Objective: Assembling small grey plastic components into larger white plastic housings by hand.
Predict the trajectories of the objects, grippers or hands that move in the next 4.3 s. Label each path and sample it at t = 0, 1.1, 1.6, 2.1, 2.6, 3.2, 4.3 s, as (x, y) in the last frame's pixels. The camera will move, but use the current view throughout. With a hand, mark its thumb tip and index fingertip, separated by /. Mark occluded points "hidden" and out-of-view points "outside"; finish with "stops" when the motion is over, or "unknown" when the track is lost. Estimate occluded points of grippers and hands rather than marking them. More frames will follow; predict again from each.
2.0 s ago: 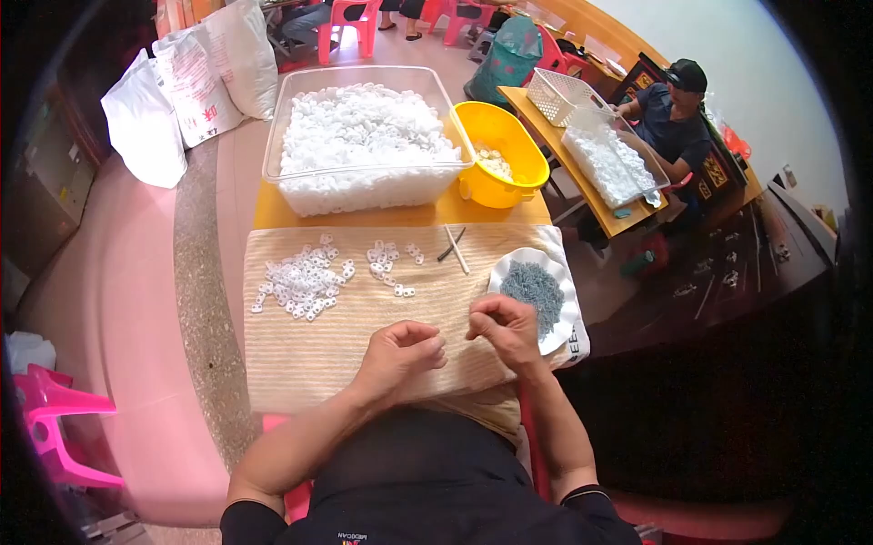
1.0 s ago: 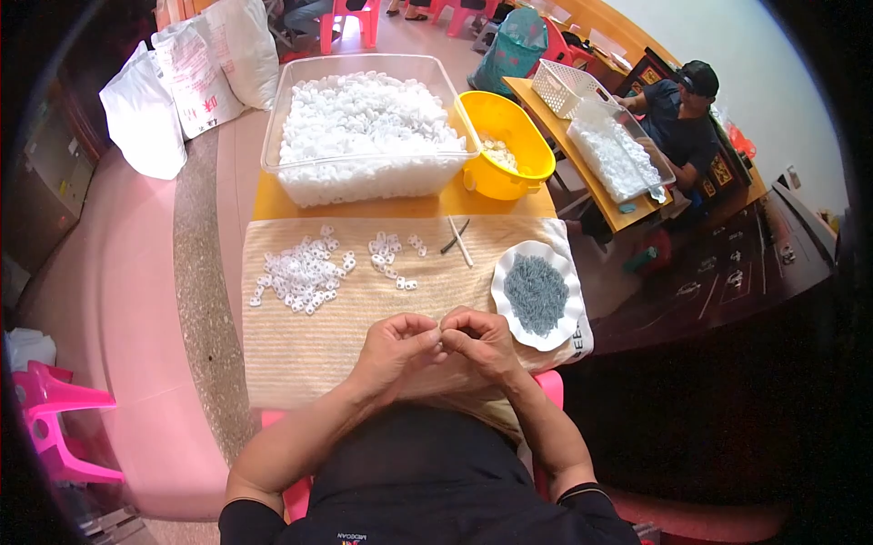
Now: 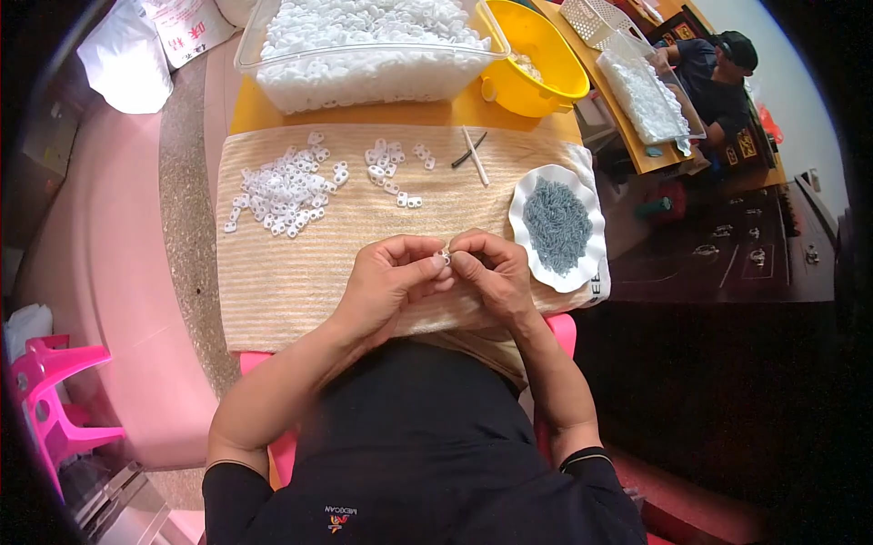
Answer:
small white plastic insert: (445, 256) (444, 260) (442, 256) (443, 259) (443, 256) (436, 246) (426, 238)
left hand: (438, 256)/(443, 248) (440, 261)/(445, 253) (441, 262)/(445, 254) (444, 263)/(446, 258) (442, 261)/(445, 253) (433, 260)/(436, 241) (424, 247)/(427, 233)
right hand: (455, 257)/(450, 255) (454, 259)/(449, 261) (455, 258)/(448, 259) (455, 258)/(448, 262) (455, 253)/(449, 260) (412, 234)/(403, 223) (417, 189)/(413, 180)

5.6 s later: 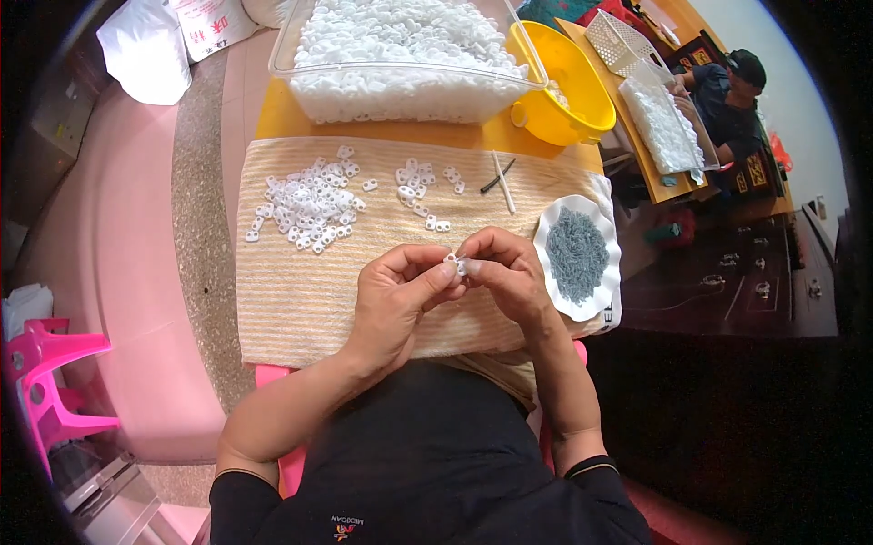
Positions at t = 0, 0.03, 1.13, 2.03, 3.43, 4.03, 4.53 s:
left hand: (447, 266)/(451, 256) (447, 266)/(451, 256) (442, 261)/(444, 250) (446, 265)/(451, 257) (449, 272)/(450, 265) (458, 271)/(455, 265) (459, 277)/(450, 277)
right hand: (470, 266)/(461, 258) (470, 265)/(462, 257) (471, 263)/(460, 241) (471, 269)/(460, 246) (466, 275)/(453, 254) (473, 280)/(455, 258) (467, 288)/(451, 268)

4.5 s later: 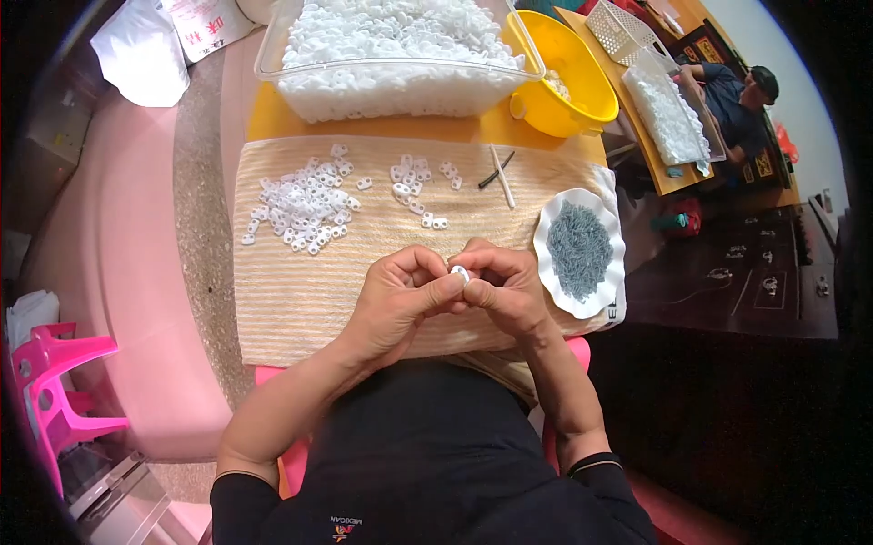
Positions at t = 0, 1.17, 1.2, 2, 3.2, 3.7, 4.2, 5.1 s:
white plastic two-hole housing: (460, 274) (604, 147) (614, 139) (630, 132) (627, 150) (643, 142) (667, 128) hidden
right hand: (463, 288)/(448, 267) (599, 151)/(597, 141) (614, 138)/(611, 128) (631, 134)/(632, 121) (626, 152)/(630, 138) (642, 143)/(648, 130) (664, 131)/(669, 120) (462, 191)/(468, 184)

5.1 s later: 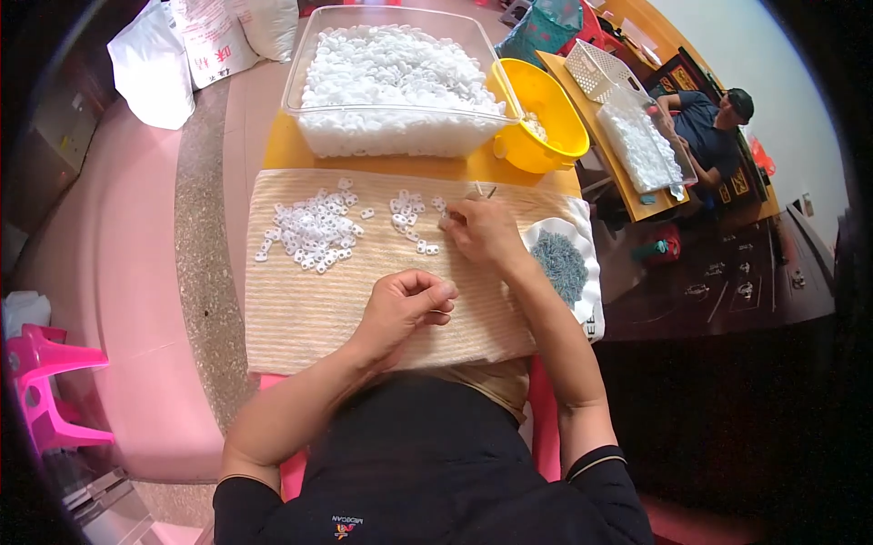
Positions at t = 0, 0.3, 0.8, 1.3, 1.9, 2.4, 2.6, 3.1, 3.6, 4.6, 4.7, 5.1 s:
small white plastic insert: (445, 214) hidden hidden hidden (455, 290) (460, 306) (464, 309) (464, 313) (462, 312) stops
left hand: (446, 286)/(445, 292) (446, 283)/(448, 291) (446, 285)/(447, 290) (429, 269)/(437, 277) (448, 291)/(450, 283) (458, 310)/(457, 302) (463, 314)/(465, 303) (464, 317)/(460, 310) stops
right hand: (452, 222)/(457, 217) (447, 222)/(454, 218) (453, 214)/(459, 214) (446, 276)/(446, 272) (463, 300)/(460, 287) (469, 310)/(465, 301) (485, 307)/(483, 300) (556, 246)/(559, 240) (551, 243)/(551, 242) (551, 247)/(549, 242) (553, 249)/(553, 246) (545, 255)/(543, 251)

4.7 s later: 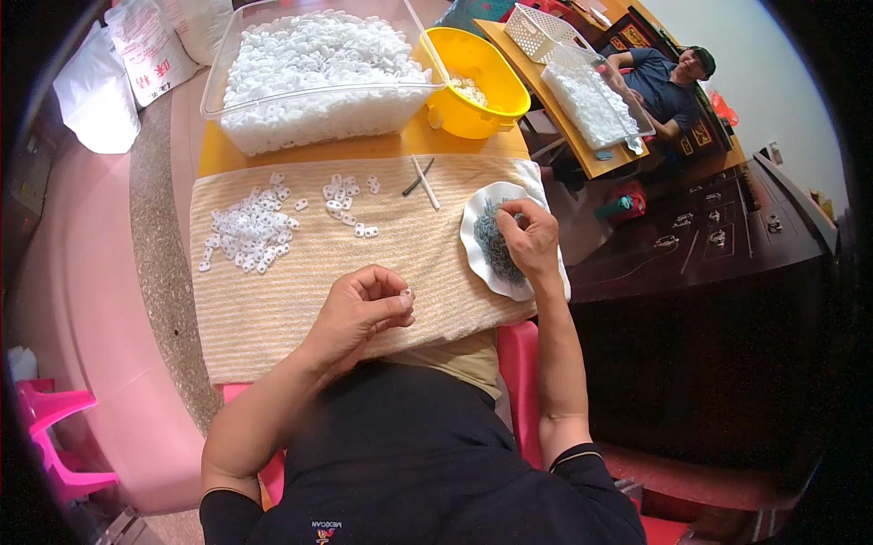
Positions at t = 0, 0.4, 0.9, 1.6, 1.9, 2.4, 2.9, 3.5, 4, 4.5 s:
small white plastic insert: (406, 293) (404, 289) (406, 280) (401, 278) (401, 277) (400, 279) (398, 282) (399, 278) (398, 275) (386, 263)
left hand: (410, 299)/(404, 291) (408, 293)/(401, 287) (398, 281)/(400, 276) (399, 281)/(399, 275) (396, 280)/(398, 273) (396, 280)/(399, 275) (396, 284)/(398, 277) (400, 282)/(399, 274) (395, 279)/(397, 270) (380, 267)/(382, 259)
right hand: (502, 214)/(502, 212) (493, 222)/(491, 218) (417, 282)/(415, 279) (416, 281)/(410, 276) (417, 277)/(413, 275) (415, 281)/(410, 282) (410, 281)/(406, 285) (409, 278)/(405, 282) (410, 274)/(405, 278) (402, 230)/(399, 234)

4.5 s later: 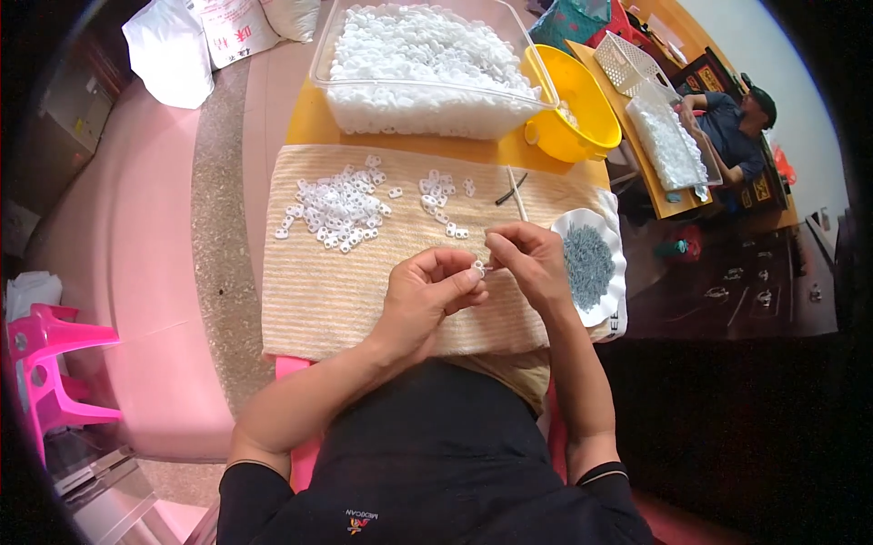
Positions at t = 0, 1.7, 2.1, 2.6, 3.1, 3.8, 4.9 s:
small white plastic insert: (477, 267) (469, 258) (469, 255) (464, 258) stops
white plastic two-hole housing: hidden (483, 235) (482, 248) (475, 257) (474, 265) (474, 269) (478, 262)
left hand: (472, 270)/(473, 262) (462, 263)/(463, 253) (460, 263)/(460, 253) (458, 264)/(458, 252) (455, 262)/(455, 251) (458, 268)/(459, 258) (457, 267)/(458, 259)
right hand: (493, 238)/(488, 241) (486, 244)/(479, 230) (489, 255)/(479, 241) (480, 267)/(470, 250) (476, 274)/(467, 258) (482, 272)/(470, 260) (485, 270)/(476, 250)

